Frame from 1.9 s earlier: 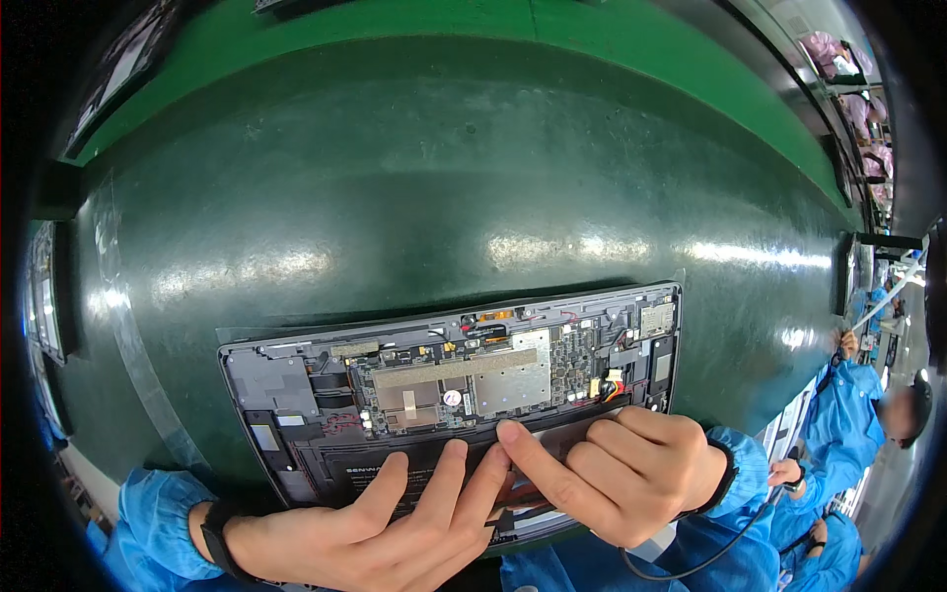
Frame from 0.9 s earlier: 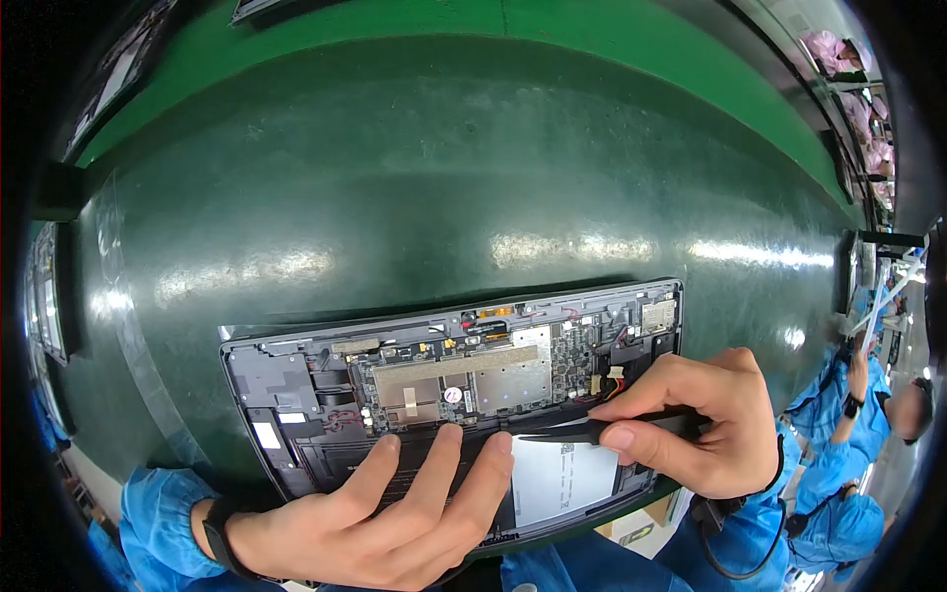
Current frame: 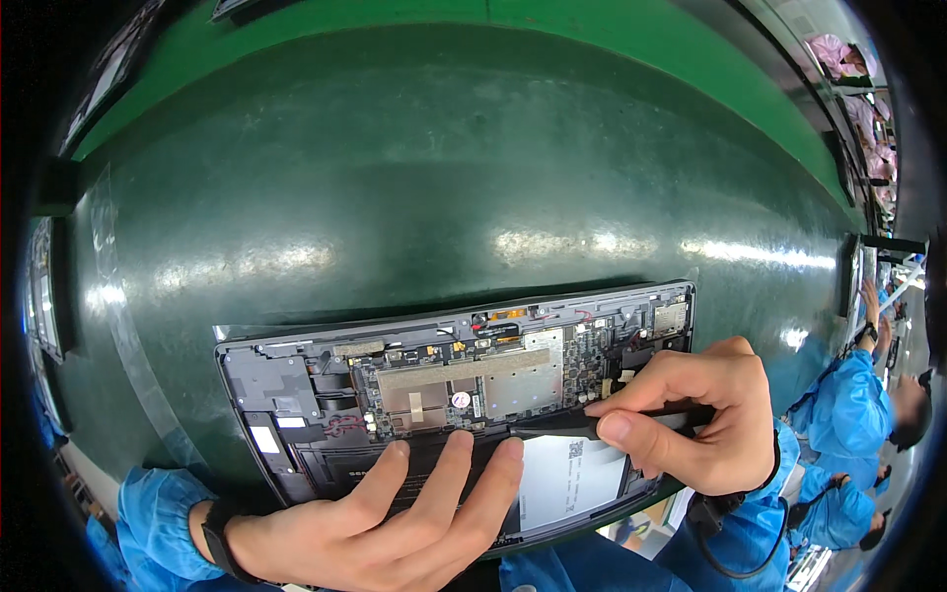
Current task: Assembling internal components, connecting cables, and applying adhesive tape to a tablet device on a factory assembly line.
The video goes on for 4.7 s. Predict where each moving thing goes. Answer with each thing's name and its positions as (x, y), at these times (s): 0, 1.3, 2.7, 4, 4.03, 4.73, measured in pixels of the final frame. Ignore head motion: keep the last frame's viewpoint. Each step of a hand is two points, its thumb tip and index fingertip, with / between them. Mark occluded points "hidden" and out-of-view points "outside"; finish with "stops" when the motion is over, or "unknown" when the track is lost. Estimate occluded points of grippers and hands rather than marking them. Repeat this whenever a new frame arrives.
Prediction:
black tweezers: (595, 425) (592, 426) (561, 489) (605, 433) (604, 432) (587, 422)
right hand: (603, 426)/(610, 419) (602, 424)/(604, 425) (545, 448)/(537, 415) (615, 440)/(617, 420) (608, 439)/(611, 420) (600, 429)/(607, 417)

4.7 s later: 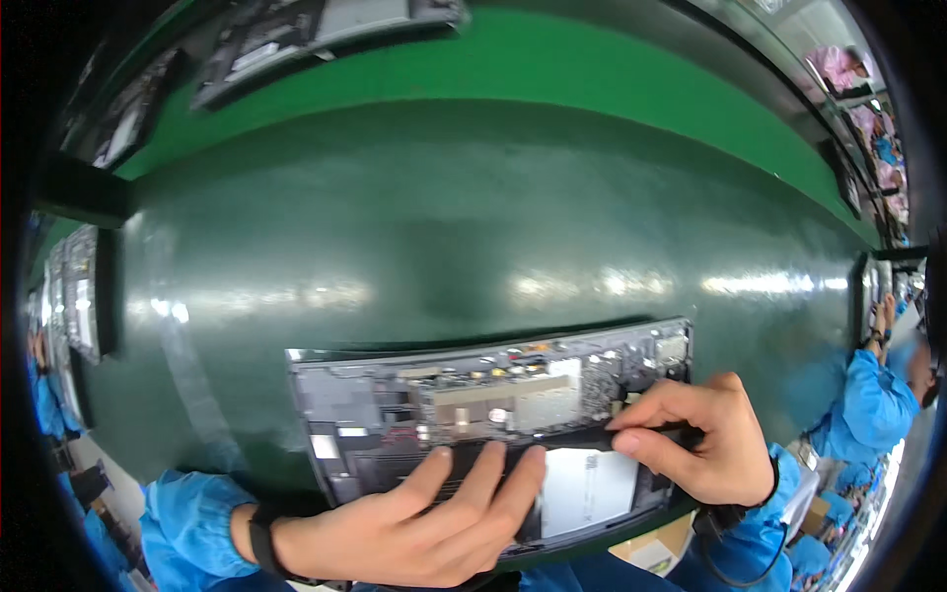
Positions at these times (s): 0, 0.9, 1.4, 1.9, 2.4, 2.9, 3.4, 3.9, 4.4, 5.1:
black tweezers: (610, 438) hidden hidden hidden (804, 229) (782, 240) (825, 275) (658, 416) (647, 431) (644, 434)
open tablet with loose black cable: (318, 33) (318, 33) (342, 26) (441, 24) (693, 147) (655, 183) (711, 186) stops
left hand: (510, 536)/(519, 473) (195, 121)/(202, 92) (221, 70)/(240, 82) (308, 39)/(305, 59) (652, 160)/(616, 144) (581, 188)/(577, 161) (484, 545)/(526, 502) (515, 521)/(533, 454) (525, 529)/(553, 462) (528, 533)/(544, 461)
right hand: (621, 443)/(627, 434) (657, 82)/(656, 127) (459, 7)/(460, 34) (571, 32)/(562, 43) (794, 222)/(777, 206) (774, 234)/(756, 221) (826, 297)/(801, 269) (667, 425)/(671, 409) (652, 442)/(658, 421) (643, 442)/(648, 410)

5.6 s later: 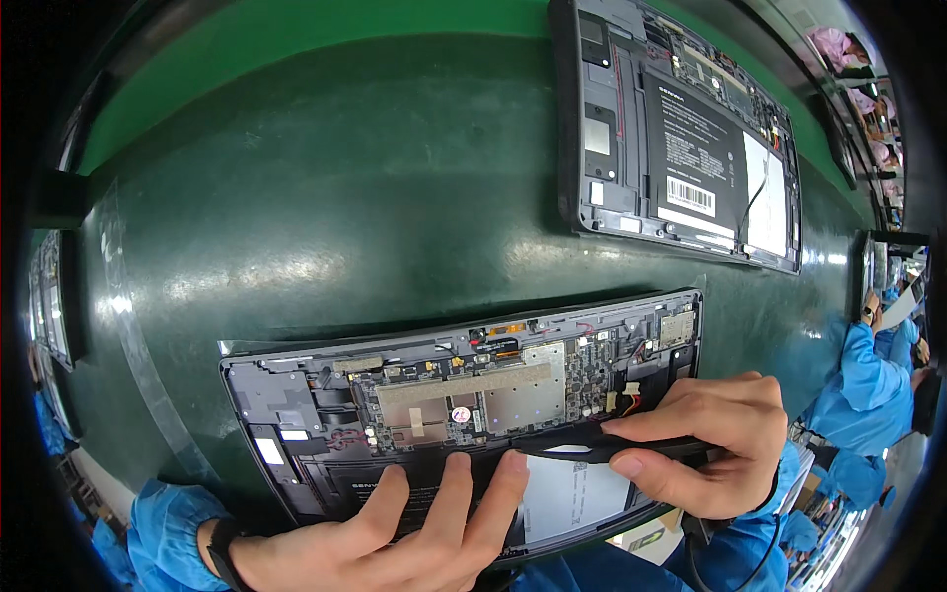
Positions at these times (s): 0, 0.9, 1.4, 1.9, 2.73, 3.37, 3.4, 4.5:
black tweezers: (610, 448) (608, 440) (601, 440) (601, 433) (710, 460) (545, 531) (546, 529) hidden
left hand: (477, 552)/(494, 474) (484, 554)/(496, 467) (486, 557)/(494, 468) (486, 555)/(491, 467) (487, 545)/(474, 463) (485, 552)/(468, 475) (485, 553)/(470, 474) (443, 525)/(451, 474)
right hand: (611, 457)/(617, 421) (618, 446)/(620, 419) (611, 445)/(613, 431) (613, 430)/(609, 426) (638, 467)/(662, 412) (544, 463)/(532, 427) (543, 463)/(531, 427) (560, 469)/(524, 416)

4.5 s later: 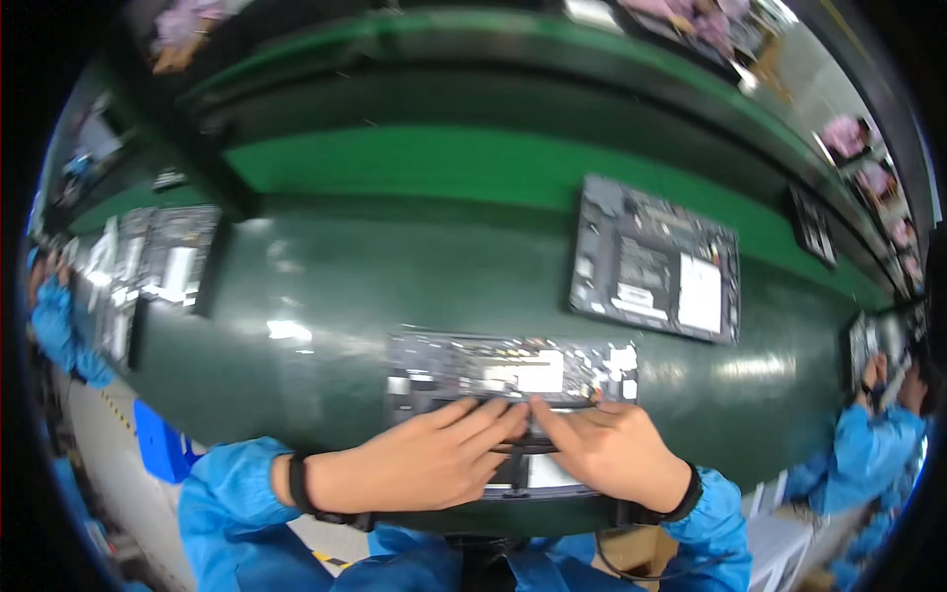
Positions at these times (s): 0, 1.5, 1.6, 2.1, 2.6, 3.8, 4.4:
black tweezers: hidden (372, 469) (370, 461) (359, 349) (345, 388) (339, 393) (336, 386)
left hand: (478, 481)/(494, 438) (349, 494)/(339, 472) (346, 492)/(333, 467) (325, 436)/(300, 371) (339, 447)/(307, 378) unknown
right hand: (561, 449)/(543, 401) (359, 479)/(362, 459) (359, 470)/(361, 452) (343, 365)/(350, 353) (339, 404)/(338, 391) (329, 403)/(334, 391) (323, 399)/(329, 388)

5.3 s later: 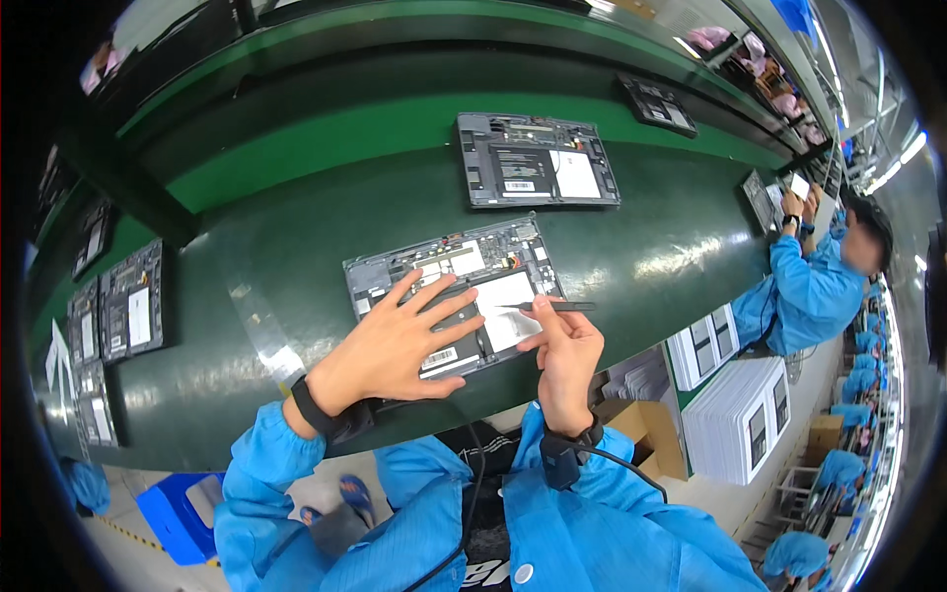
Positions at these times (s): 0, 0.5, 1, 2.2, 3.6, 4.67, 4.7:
black tweezers: (550, 306) (539, 304) (537, 304) (608, 298) (570, 288) (451, 266) (454, 266)
open tablet with battery and circuit board: (456, 303) (456, 303) (456, 303) (456, 303) (459, 294) (327, 272) (327, 272)
small yellow tape piece: (485, 308) (478, 309) (478, 309) hidden (260, 277) stops
left hand: (456, 381)/(482, 319) (457, 383)/(485, 318) (458, 383)/(483, 320) (471, 385)/(480, 328) (359, 403)/(316, 371) (392, 381)/(388, 371) (394, 382)/(390, 371)
right hand: (543, 297)/(537, 298) (528, 297)/(526, 297) (525, 297)/(524, 299) (613, 290)/(605, 289) (549, 302)/(562, 287) (460, 264)/(449, 257) (460, 263)/(449, 257)

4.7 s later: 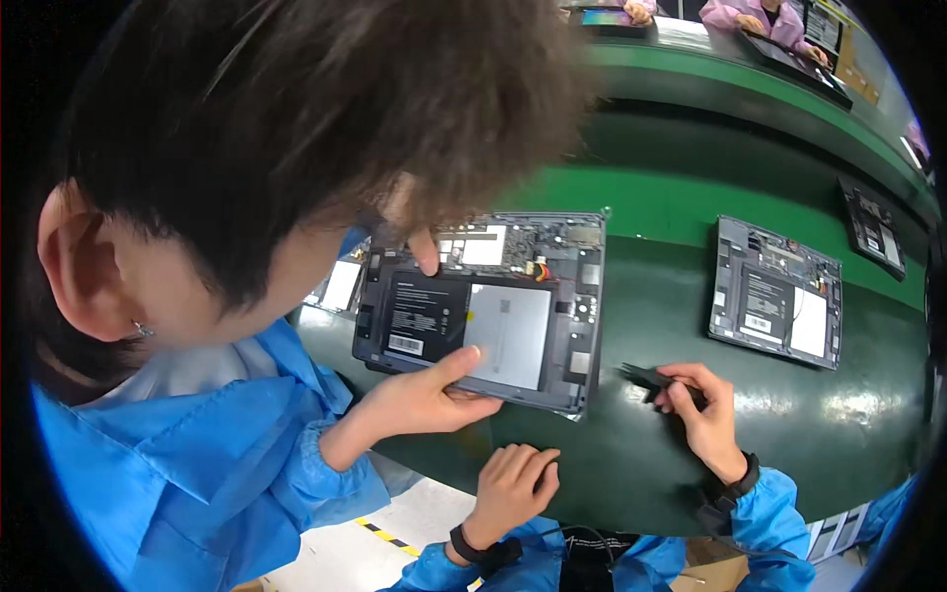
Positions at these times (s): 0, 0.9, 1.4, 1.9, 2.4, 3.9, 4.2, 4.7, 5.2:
black tweezers: (661, 385) (687, 370) (686, 389) (700, 398) (700, 397) (711, 394) (913, 271) hidden hidden
open tablet with dark frame: (873, 228) (873, 228) (873, 228) (873, 228) (873, 228) (873, 228) (873, 228) (859, 223) (848, 222)
left hand: (552, 464)/(554, 454) (540, 474)/(545, 460) (512, 347)/(505, 353) (520, 328)/(507, 346) (558, 341)/(549, 338) (521, 485)/(521, 470) (534, 465)/(535, 448) (537, 469)/(538, 464) (537, 469)/(537, 464)
right hand: (668, 385)/(662, 373) (699, 373)/(691, 364) (698, 392)/(692, 383) (703, 396)/(698, 392) (705, 396)/(699, 392) (712, 398)/(710, 384) (911, 254)/(901, 275) (893, 263)/(903, 281) (895, 263)/(890, 263)

